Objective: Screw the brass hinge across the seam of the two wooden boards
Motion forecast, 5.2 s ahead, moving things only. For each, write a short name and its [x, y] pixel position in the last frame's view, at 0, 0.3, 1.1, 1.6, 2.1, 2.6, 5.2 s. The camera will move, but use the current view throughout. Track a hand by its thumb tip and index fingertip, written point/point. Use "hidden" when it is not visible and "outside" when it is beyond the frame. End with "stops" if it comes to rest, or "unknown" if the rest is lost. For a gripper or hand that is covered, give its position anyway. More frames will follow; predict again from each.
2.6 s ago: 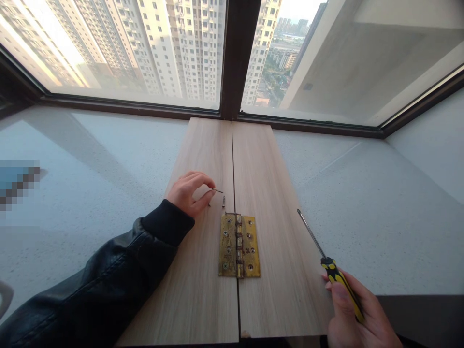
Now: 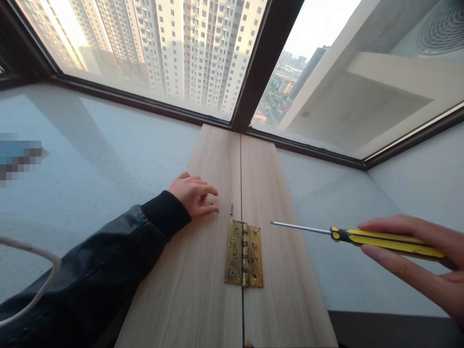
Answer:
yellow and black screwdriver: [322, 240] [322, 222] [308, 220] [296, 216] [288, 219] [288, 225] hidden
left hand: [217, 207]/[214, 196] [222, 213]/[227, 205] stops

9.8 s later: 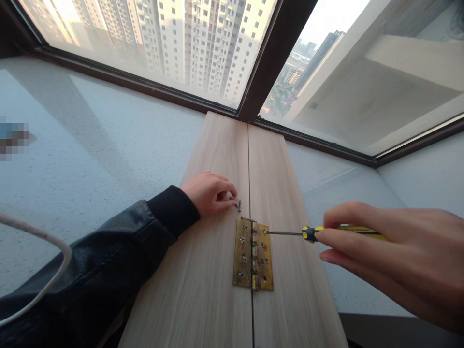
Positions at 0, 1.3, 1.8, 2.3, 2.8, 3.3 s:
yellow and black screwdriver: hidden [314, 231] [314, 240] [314, 248] [333, 252] [388, 282]
small metal screw: [236, 204] [236, 205] [236, 202] [238, 195] [260, 230] hidden
left hand: [234, 202]/[236, 200] [233, 201]/[236, 199] [228, 199]/[230, 200] [231, 194]/[231, 194] [258, 226]/[259, 231] [265, 241]/[264, 246]

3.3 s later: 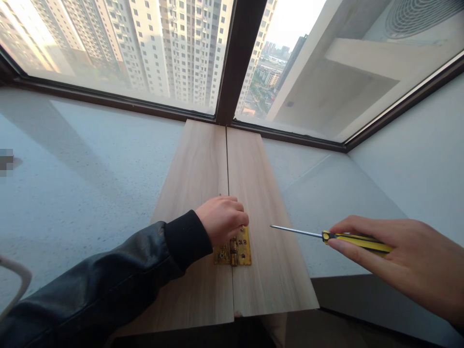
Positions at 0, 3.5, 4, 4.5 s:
yellow and black screwdriver: [332, 237] [278, 224] stops
right hand: [333, 237]/[333, 241] [297, 227]/[283, 215] unknown

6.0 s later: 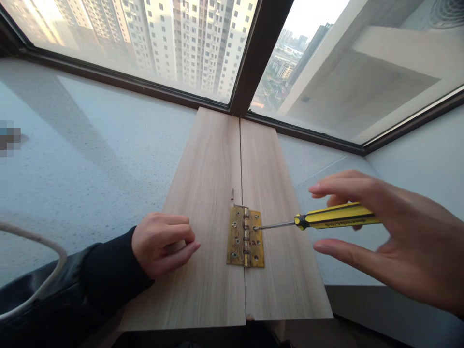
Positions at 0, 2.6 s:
right hand: [328, 219]/[319, 201] [333, 236]/[328, 201]

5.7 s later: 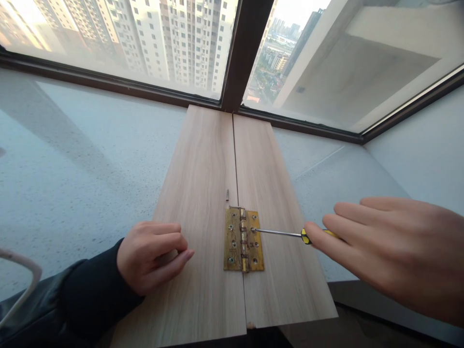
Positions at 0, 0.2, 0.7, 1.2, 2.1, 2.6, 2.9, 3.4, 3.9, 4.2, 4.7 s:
yellow and black screwdriver: [309, 236] [311, 238] [305, 239] [307, 232] [305, 233] [304, 227] [304, 229] [304, 231] [306, 229] [310, 230] [304, 234]
left hand: [187, 247]/[181, 259] [188, 248]/[181, 260] [188, 247]/[182, 259] [188, 246]/[182, 258] [190, 246]/[182, 258] [189, 247]/[182, 259] [191, 246]/[182, 259] [191, 246]/[182, 258] [189, 244]/[181, 258] [191, 244]/[182, 258] [213, 216]/[209, 219]
right hand: [355, 235]/[328, 249] [325, 237]/[337, 247] [344, 250]/[332, 265] [332, 240]/[315, 241] [312, 229]/[316, 238] [324, 226]/[312, 230] unknown

